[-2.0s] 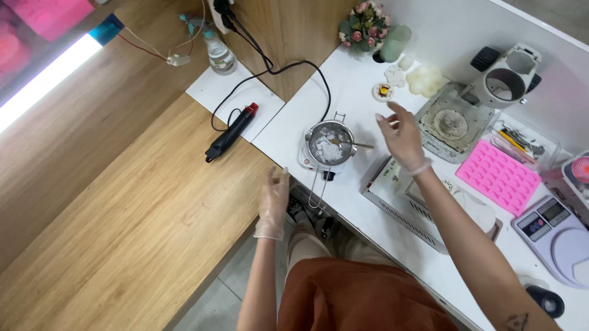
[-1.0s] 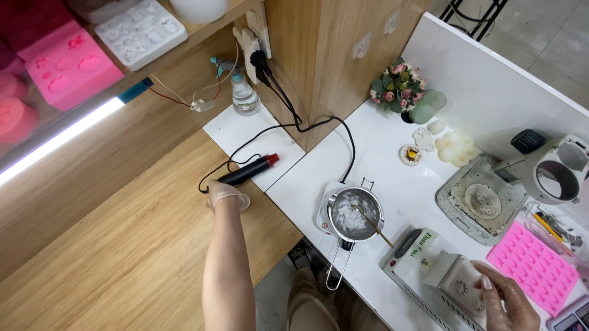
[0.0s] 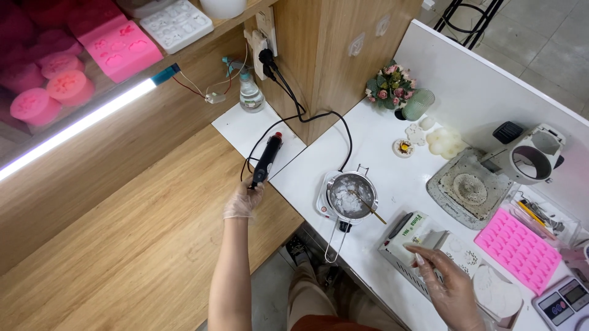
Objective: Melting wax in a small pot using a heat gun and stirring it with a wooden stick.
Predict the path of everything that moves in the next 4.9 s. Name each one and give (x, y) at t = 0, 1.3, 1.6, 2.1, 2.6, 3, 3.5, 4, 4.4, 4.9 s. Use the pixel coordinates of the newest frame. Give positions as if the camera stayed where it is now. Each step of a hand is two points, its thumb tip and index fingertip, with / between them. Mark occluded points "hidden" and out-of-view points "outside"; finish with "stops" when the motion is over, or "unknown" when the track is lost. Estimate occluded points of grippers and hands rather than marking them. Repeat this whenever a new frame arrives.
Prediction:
black heat gun with red nozzle: (266, 160) (328, 275) (361, 238) (370, 201) (362, 244) (396, 244) (370, 233) (370, 219) (368, 222) (364, 219)
left hand: (252, 177)/(258, 174) (314, 295)/(299, 267) (319, 246)/(280, 189) (267, 221)/(174, 201) (229, 224)/(184, 216) (223, 276)/(275, 232) (311, 327)/(325, 264) (336, 294)/(330, 282) (341, 294)/(335, 286) (338, 291)/(332, 288)
right hand: (418, 264)/(411, 248) (314, 267)/(297, 264) (332, 224)/(352, 215) (349, 201)/(365, 191) (349, 252)/(363, 235) (375, 250)/(391, 237) (357, 239)/(374, 228) (371, 220)/(375, 219) (371, 223)/(374, 220) (362, 219)/(370, 217)

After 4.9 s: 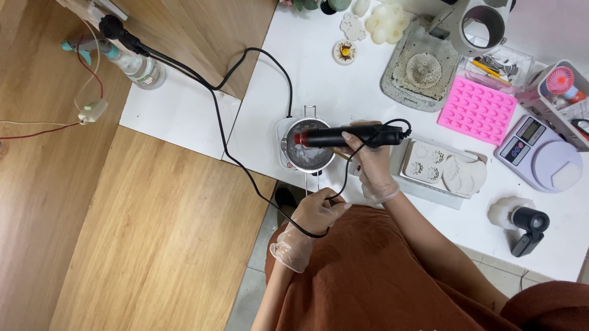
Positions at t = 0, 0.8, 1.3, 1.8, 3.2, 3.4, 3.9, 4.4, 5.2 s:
black heat gun with red nozzle: (350, 137) (368, 140) (381, 160) (370, 155) (350, 140) (349, 142) (347, 141) (341, 136) (341, 139)
left hand: (348, 206)/(340, 204) (366, 253)/(329, 164) outside/(336, 214) (277, 131)/(285, 101) (338, 203)/(328, 187) (340, 203)/(333, 187) (346, 209)/(343, 196) (342, 207)/(339, 195) (341, 207)/(337, 196)
right hand: (347, 133)/(354, 125) (360, 138)/(375, 128) (371, 158)/(393, 147) (361, 154)/(375, 143) (344, 141)/(359, 133) (341, 143)/(357, 133) (338, 143)/(355, 132) (327, 140)/(342, 125) (327, 143)/(342, 129)

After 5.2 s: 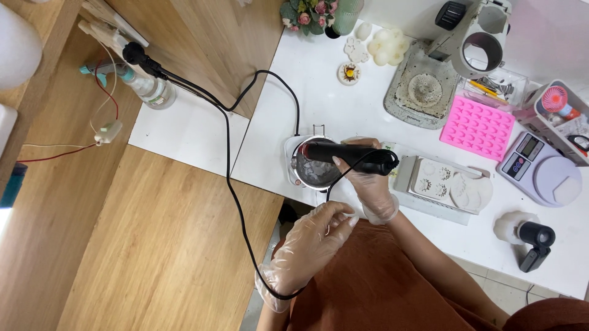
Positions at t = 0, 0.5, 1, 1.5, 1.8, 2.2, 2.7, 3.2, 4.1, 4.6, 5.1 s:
left hand: (354, 222)/(349, 212) (356, 222)/(351, 211) (354, 224)/(349, 213) (355, 228)/(352, 218) (359, 230)/(355, 220) (364, 230)/(362, 219) (372, 225)/(370, 217) (387, 220)/(385, 211) (389, 227)/(385, 218) (390, 232)/(387, 222) (392, 233)/(387, 223)
right hand: (336, 160)/(350, 145) (334, 158)/(348, 141) (324, 160)/(337, 141) (324, 163)/(337, 145) (325, 163)/(336, 147) (337, 156)/(349, 145) (347, 153)/(357, 145) (346, 144)/(352, 141) (346, 148)/(354, 140) (347, 149)/(356, 142) (345, 153)/(355, 144)

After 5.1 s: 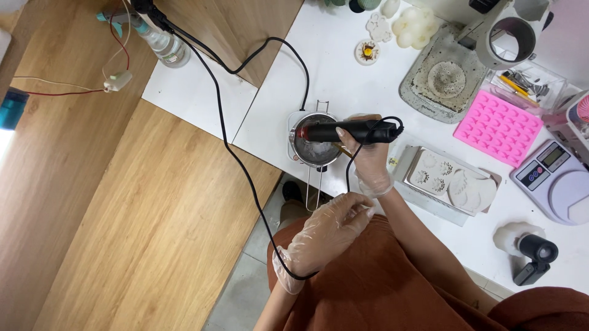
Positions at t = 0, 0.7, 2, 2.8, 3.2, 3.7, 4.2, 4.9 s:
black heat gun with red nozzle: (350, 132) (269, 117) (248, 127) (242, 138) (243, 143) (273, 141) (356, 133) (346, 165)
left hand: (369, 214)/(367, 205) (271, 188)/(287, 195) (257, 196)/(274, 198) (227, 264)/(276, 201) (224, 275)/(279, 207) (279, 295)/(295, 213) (352, 260)/(344, 192) (379, 248)/(364, 218)
right hand: (339, 132)/(351, 124) (258, 134)/(263, 105) (243, 145)/(250, 127) (243, 154)/(247, 139) (245, 163)/(241, 141) (267, 163)/(265, 138) (348, 134)/(362, 123) (339, 175)/(346, 152)

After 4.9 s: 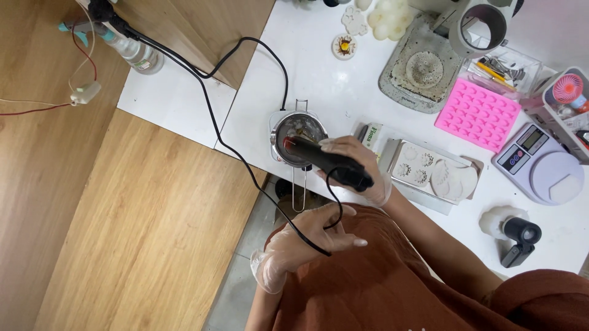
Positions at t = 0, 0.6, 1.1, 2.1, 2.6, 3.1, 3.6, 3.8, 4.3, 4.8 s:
black heat gun with red nozzle: (327, 162) (305, 168) (298, 172) (299, 171) (311, 167) (299, 174) (324, 168) (326, 170) (328, 166) (316, 167)
small steel pot with wire handle: (300, 140) (300, 140) (300, 140) (300, 140) (300, 140) (300, 140) (307, 140) (310, 139) (311, 142) (313, 142)
left hand: (361, 244)/(348, 214) (325, 208)/(306, 179) (317, 204)/(306, 192) (318, 204)/(311, 193) (326, 204)/(320, 192) (319, 225)/(309, 203) (313, 198)/(305, 197) (310, 191)/(302, 193) (303, 184)/(297, 188) (295, 189)/(295, 186)
right hand: (320, 172)/(326, 148) (307, 182)/(294, 175) (300, 183)/(288, 179) (301, 185)/(289, 177) (314, 180)/(301, 173) (302, 186)/(289, 182) (320, 183)/(313, 170) (322, 182)/(317, 170) (324, 179)/(319, 164) (313, 179)/(306, 168)

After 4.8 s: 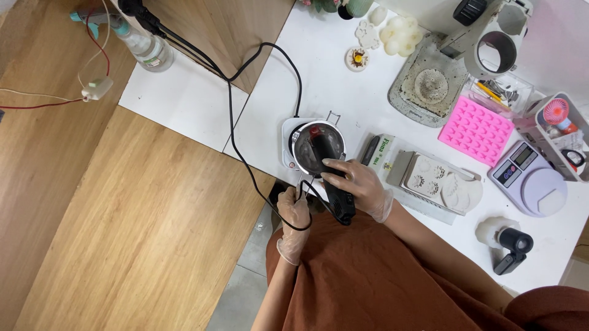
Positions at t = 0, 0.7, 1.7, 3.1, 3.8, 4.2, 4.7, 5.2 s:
black heat gun with red nozzle: (331, 175) (325, 175) (303, 174) (295, 162) (293, 151) stops
thin wooden stirring stick: (335, 154) (335, 154) (335, 154) (335, 154) (331, 158) (319, 167) (309, 168) (305, 166)
left hand: (301, 195)/(300, 192) (302, 193)/(308, 199) (313, 207)/(282, 171) (290, 177)/(276, 161) (278, 162)/(267, 148) (273, 158)/(265, 147) (272, 156)/(265, 145) (268, 151)/(265, 141)
right hand: (326, 186)/(323, 175) (326, 187)/(317, 177) (304, 183)/(295, 174) (307, 185)/(305, 155) (346, 170)/(341, 181) (318, 190)/(310, 196) (305, 185)/(296, 192) (296, 183)/(286, 187)

